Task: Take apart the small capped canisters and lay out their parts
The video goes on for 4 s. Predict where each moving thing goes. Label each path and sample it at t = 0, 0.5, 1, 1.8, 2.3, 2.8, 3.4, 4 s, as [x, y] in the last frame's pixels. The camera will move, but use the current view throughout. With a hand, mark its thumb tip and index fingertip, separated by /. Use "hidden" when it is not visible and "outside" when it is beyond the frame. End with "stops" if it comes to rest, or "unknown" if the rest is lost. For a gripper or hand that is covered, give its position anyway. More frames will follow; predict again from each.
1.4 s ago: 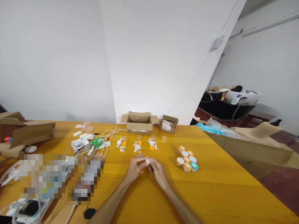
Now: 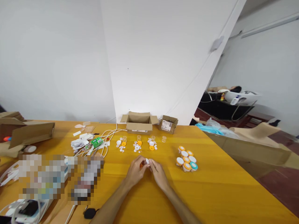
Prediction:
right hand: [149, 159]/[149, 169] [149, 159]/[149, 169] [149, 160]/[149, 169] [148, 159]/[148, 168] [144, 164]/[143, 162] [144, 165]/[145, 163] [146, 163]/[146, 160] [149, 160]/[148, 156]

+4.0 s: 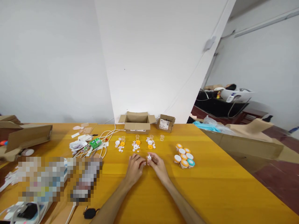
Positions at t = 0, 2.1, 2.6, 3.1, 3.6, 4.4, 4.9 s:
right hand: [147, 159]/[147, 155] [147, 158]/[145, 157] [149, 157]/[147, 156] [150, 156]/[150, 156] [149, 156]/[147, 159] [150, 156]/[149, 165] [151, 155]/[151, 161]

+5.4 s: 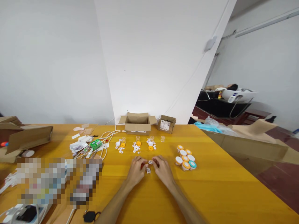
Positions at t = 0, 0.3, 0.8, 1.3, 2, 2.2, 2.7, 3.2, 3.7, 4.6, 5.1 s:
small white gear mechanism: [151, 162] [151, 163] hidden hidden [161, 143] [162, 143] [162, 144] stops
round orange cap: [141, 169] [141, 169] [141, 169] [141, 168] [142, 168] [142, 168] [141, 167] [141, 166] [141, 161] stops
left hand: [146, 165]/[149, 165] [142, 158]/[145, 161] [140, 159]/[143, 163] [142, 163]/[144, 167] [142, 173]/[144, 168] [142, 172]/[144, 169] [142, 171]/[144, 169] [143, 169]/[146, 167] [143, 164]/[144, 158] [148, 166]/[146, 162] [146, 164]/[146, 159]
right hand: [152, 160]/[151, 163] [147, 167]/[145, 163] [149, 166]/[146, 168] [158, 156]/[155, 159] [163, 144]/[160, 144] [163, 145]/[159, 143] [161, 148]/[158, 144] [161, 148]/[158, 142] [146, 170]/[141, 160] [144, 167]/[144, 164] [143, 167]/[144, 164]

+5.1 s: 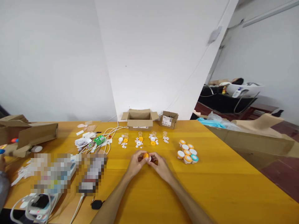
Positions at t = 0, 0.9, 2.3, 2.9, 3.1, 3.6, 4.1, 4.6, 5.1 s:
left hand: [149, 158]/[148, 154] [143, 154]/[145, 154] [145, 161]/[148, 162] [145, 161]/[147, 163] [144, 162]/[147, 163] [146, 159]/[148, 157] [149, 159]/[152, 156] stops
right hand: [146, 161]/[147, 158] [149, 158]/[150, 154] [146, 162]/[146, 158] [149, 158]/[149, 155] [150, 156]/[151, 154] [149, 158]/[149, 155] [149, 159]/[149, 155] stops

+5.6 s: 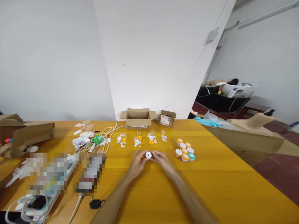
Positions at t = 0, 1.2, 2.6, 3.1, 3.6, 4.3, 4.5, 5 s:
tiny white gear: hidden [152, 153] [149, 154] [150, 157] [153, 163] [153, 163] [153, 163] hidden
left hand: [148, 158]/[150, 153] [144, 157]/[150, 152] [145, 156]/[148, 157] [145, 157]/[147, 159] [145, 154]/[147, 157] [143, 153]/[147, 154] [146, 158]/[149, 155] [154, 162]/[156, 154]
right hand: [152, 152]/[148, 154] [150, 153]/[151, 153] [147, 156]/[145, 155] [148, 158]/[146, 158] [151, 155]/[150, 156] [150, 157]/[144, 153] [151, 156]/[145, 154] [160, 149]/[155, 148]

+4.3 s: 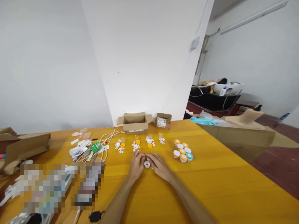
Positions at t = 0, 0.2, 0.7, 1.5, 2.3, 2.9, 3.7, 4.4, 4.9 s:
white plastic disc: [147, 164] [147, 164] hidden hidden hidden hidden hidden hidden [164, 141]
left hand: [143, 158]/[147, 159] [146, 163]/[148, 160] [154, 166]/[156, 158] [162, 157]/[166, 149] [163, 143]/[164, 134] [163, 139]/[164, 132] [167, 135]/[165, 131] [166, 135]/[165, 132] [169, 149]/[170, 141]
right hand: [149, 161]/[143, 157] [151, 160]/[145, 158] [159, 152]/[154, 151] [168, 149]/[165, 146] [175, 150]/[171, 146] [178, 151]/[172, 144] [177, 148]/[176, 148] [173, 150]/[177, 151] [175, 152]/[181, 149]

